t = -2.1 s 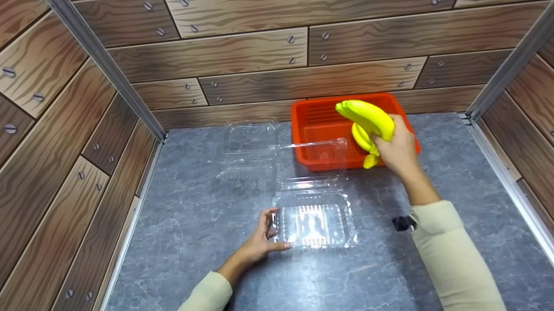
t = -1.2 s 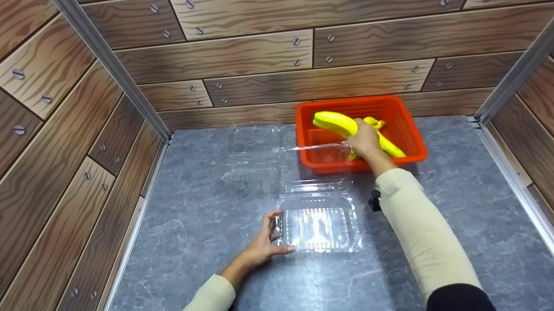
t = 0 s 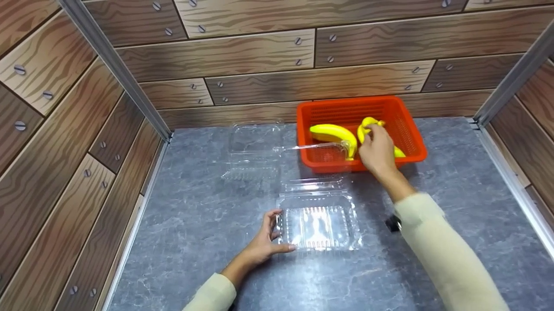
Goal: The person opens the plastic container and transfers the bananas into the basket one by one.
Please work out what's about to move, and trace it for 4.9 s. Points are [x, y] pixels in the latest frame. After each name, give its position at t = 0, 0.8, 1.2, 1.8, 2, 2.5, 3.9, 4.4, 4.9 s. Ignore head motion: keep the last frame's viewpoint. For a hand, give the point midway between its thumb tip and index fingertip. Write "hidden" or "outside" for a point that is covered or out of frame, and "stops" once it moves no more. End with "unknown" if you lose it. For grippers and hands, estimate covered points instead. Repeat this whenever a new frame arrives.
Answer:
clear plastic clamshell container: [318, 213] [318, 212] [316, 212] [314, 212] [314, 212] [308, 215] [255, 221] [230, 217] [214, 215]
left hand: [296, 230] [296, 230] [296, 229] [296, 231] [295, 231] [290, 234] [234, 232] [212, 229] [194, 227]
right hand: [370, 137] [350, 215] [349, 215] [348, 215] [348, 215] [343, 217] [289, 223] [266, 225] [250, 228]

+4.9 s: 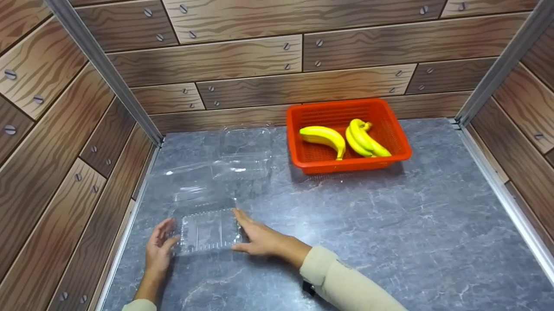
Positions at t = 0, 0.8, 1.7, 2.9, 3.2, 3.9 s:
clear plastic clamshell container: [206, 217] [186, 217] [174, 215] [181, 195] [181, 193] [182, 184]
left hand: [187, 230] [171, 221] [156, 221] [153, 205] [154, 205] [156, 193]
right hand: [243, 229] [228, 222] unknown

